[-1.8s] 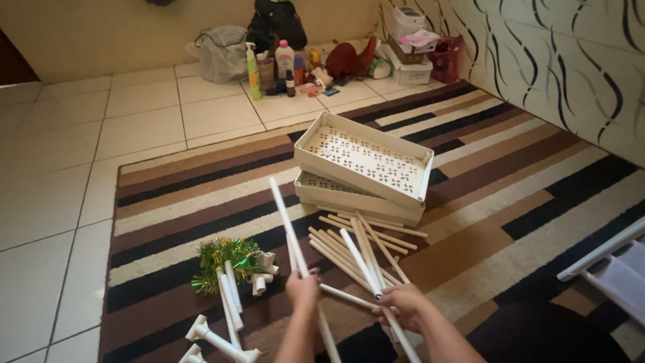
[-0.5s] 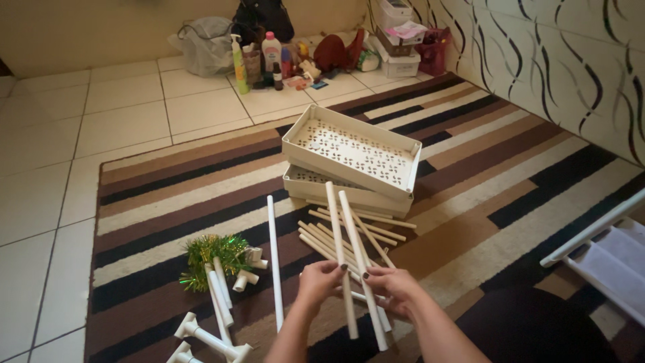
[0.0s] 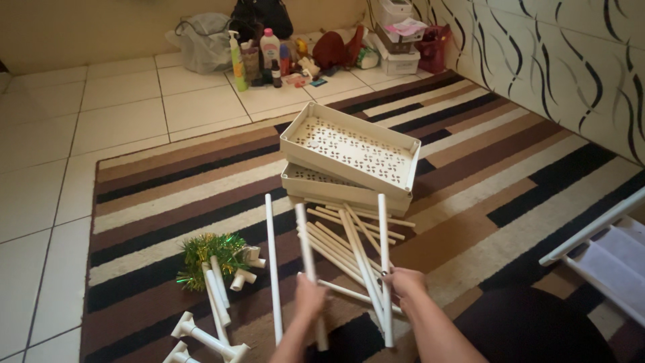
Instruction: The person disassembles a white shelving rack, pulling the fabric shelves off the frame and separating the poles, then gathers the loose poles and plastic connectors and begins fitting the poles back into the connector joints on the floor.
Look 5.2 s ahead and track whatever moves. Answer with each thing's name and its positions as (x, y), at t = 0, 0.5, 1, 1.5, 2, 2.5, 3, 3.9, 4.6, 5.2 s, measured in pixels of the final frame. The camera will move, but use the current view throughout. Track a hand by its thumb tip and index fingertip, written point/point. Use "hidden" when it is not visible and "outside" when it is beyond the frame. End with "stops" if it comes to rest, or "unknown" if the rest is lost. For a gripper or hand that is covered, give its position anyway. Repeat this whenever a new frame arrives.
bundle of white poles: (386, 270) (380, 270) (365, 259) (364, 258) (366, 258) (373, 262) (374, 258) (372, 258) (362, 264) (374, 265)
white pole: (310, 274) (349, 267) (343, 259) (345, 258) (347, 261) (310, 274) (305, 291) stops
white pole: (216, 311) (216, 311) (216, 311) (216, 311) (216, 311) (216, 311) (206, 282) (245, 303) (348, 269) hidden
left hand: (324, 284)/(314, 280) (367, 281)/(345, 274) (357, 275)/(358, 265) (362, 272)/(363, 265) (363, 278)/(362, 264) (329, 288)/(323, 275) (239, 298)/(218, 281) (241, 262)/(248, 254) (348, 235)/(354, 230) (328, 237)/(332, 238)
right hand: (385, 279)/(383, 270) (380, 283)/(378, 274) (371, 272)/(370, 263) (372, 270)/(371, 261) (370, 269)/(364, 262) (371, 275)/(366, 264) (371, 271)/(367, 261) (371, 271)/(366, 260) (364, 275)/(355, 264) (368, 270)/(365, 262)

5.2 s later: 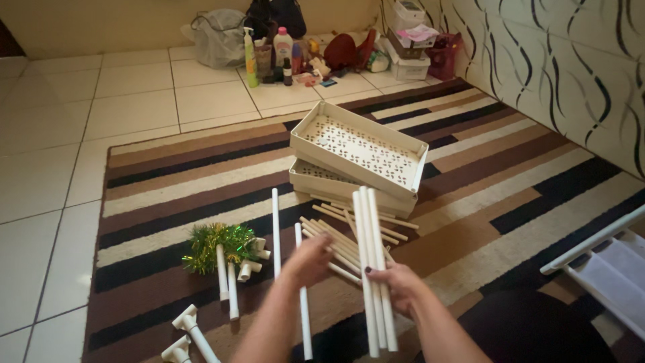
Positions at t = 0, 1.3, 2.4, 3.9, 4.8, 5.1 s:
bundle of white poles: (374, 268) (372, 261) (585, 144) outside outside outside
white pole: (303, 294) (358, 256) hidden hidden hidden hidden
left hand: (330, 238)/(333, 238) (358, 253)/(358, 238) (607, 135)/(623, 124) outside outside unknown
right hand: (368, 273)/(365, 265) (370, 270)/(364, 261) (580, 166)/(572, 155) outside outside outside

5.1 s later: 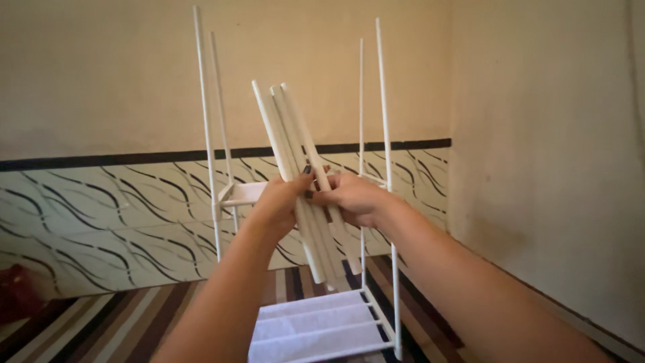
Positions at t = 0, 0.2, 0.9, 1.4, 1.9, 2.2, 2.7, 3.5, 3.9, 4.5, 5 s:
bundle of white poles: (305, 186) (314, 190) (323, 192) (343, 175) (351, 116) (342, 116) (270, 152) (212, 170) (134, 262) outside outside
left hand: (310, 174)/(319, 169) (321, 180)/(330, 176) (328, 177)/(334, 183) (348, 161)/(352, 162) (354, 106)/(359, 107) (346, 107)/(353, 111) (280, 158)/(283, 164) (199, 145)/(206, 156) (131, 234)/(140, 242) outside outside
right hand: (312, 199)/(307, 195) (325, 204)/(322, 201) (328, 203)/(322, 201) (342, 180)/(338, 179) (356, 129)/(354, 132) (345, 130)/(342, 132) (284, 171)/(279, 172) (227, 186)/(208, 166) (169, 275)/(153, 278) outside outside

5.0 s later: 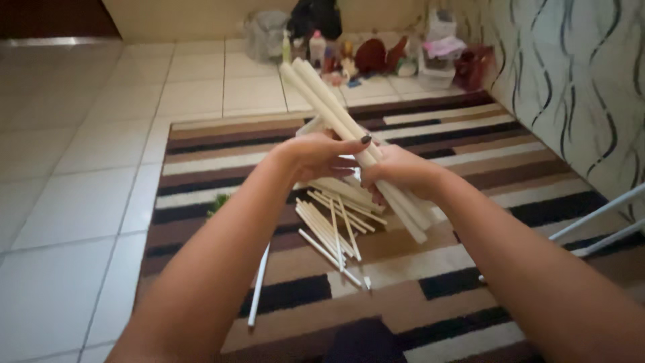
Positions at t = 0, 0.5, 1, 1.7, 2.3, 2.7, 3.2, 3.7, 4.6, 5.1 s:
bundle of white poles: (358, 146) (288, 201) (271, 226) (282, 250) (351, 156) (522, 193) (487, 229) (441, 262) (432, 270) (506, 271)
white crossbar with T-connectors: hidden (205, 257) (205, 257) (209, 276) (356, 195) (477, 179) (458, 219) (424, 260) (393, 240) (483, 199)
white crossbar with T-connectors: hidden (199, 275) (199, 275) (201, 301) (350, 206) (460, 193) (450, 231) (417, 274) (386, 260) (462, 225)
left hand: (362, 145)/(364, 141) (318, 183)/(318, 185) (233, 246)/(227, 241) (218, 299)/(188, 289) (371, 210)/(369, 206) (485, 186)/(486, 181) (468, 236)/(461, 237) (432, 289)/(425, 283) (386, 264)/(387, 264) (461, 223)/(472, 210)
right hand: (365, 182)/(360, 174) (318, 212)/(319, 216) (297, 242)/(300, 243) (313, 277)/(318, 274) (374, 212)/(368, 205) (488, 221)/(480, 217) (457, 263)/(451, 258) (426, 305)/(428, 291) (412, 315)/(424, 292) (474, 247)/(465, 232)

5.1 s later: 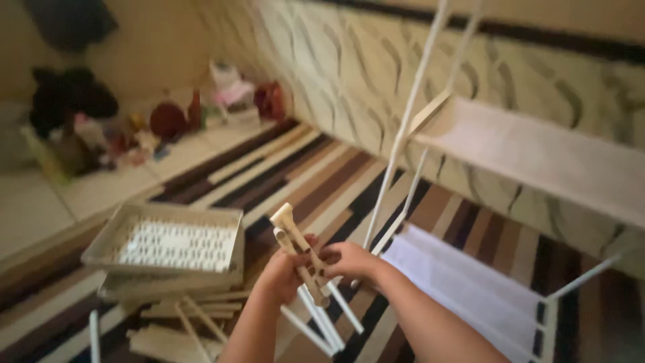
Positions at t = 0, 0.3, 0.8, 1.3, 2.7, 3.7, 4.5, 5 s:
white crossbar with T-connectors: (300, 240) (361, 156) outside hidden hidden hidden hidden hidden
white crossbar with T-connectors: (300, 268) (354, 193) outside outside outside outside outside outside
left hand: (309, 256)/(312, 237) (369, 183)/(375, 160) outside unknown
right hand: (327, 273)/(316, 261) (367, 205)/(371, 193) outside unknown

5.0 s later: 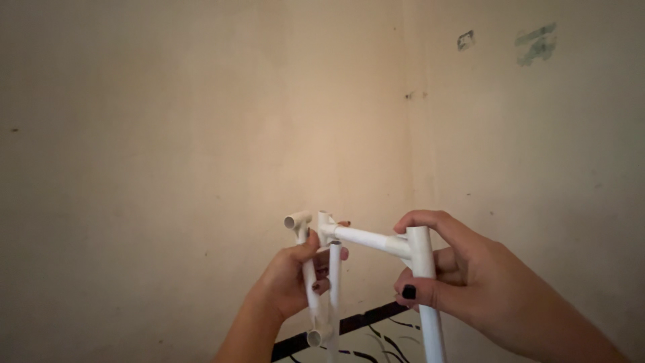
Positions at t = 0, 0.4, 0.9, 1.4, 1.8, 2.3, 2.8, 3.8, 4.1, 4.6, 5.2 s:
white crossbar with T-connectors: (371, 240) (365, 240) (372, 241) (377, 242) (370, 242) (374, 241) (397, 243) (390, 233) (379, 236) (352, 247) hidden
white crossbar with T-connectors: (309, 277) (296, 274) (299, 254) (309, 252) (310, 255) (309, 254) (350, 251) (351, 233) (331, 235) (319, 256) (209, 237)
left hand: (314, 227)/(346, 228) (311, 229)/(335, 244) (311, 211)/(336, 213) (330, 213)/(344, 222) (330, 217)/(345, 225) (330, 218)/(343, 223) (380, 235)/(394, 217) (370, 209)/(382, 204) (350, 211)/(362, 204) (329, 229)/(345, 225) (220, 199)/(237, 191)
right hand: (406, 283)/(403, 241) (408, 289)/(403, 242) (416, 281)/(405, 244) (422, 232)/(412, 239) (417, 242)/(407, 247) (471, 190)/(392, 253) (430, 229)/(402, 260) (414, 236)/(395, 248) (444, 216)/(384, 256) (395, 229)/(352, 250) (247, 177)/(222, 184)

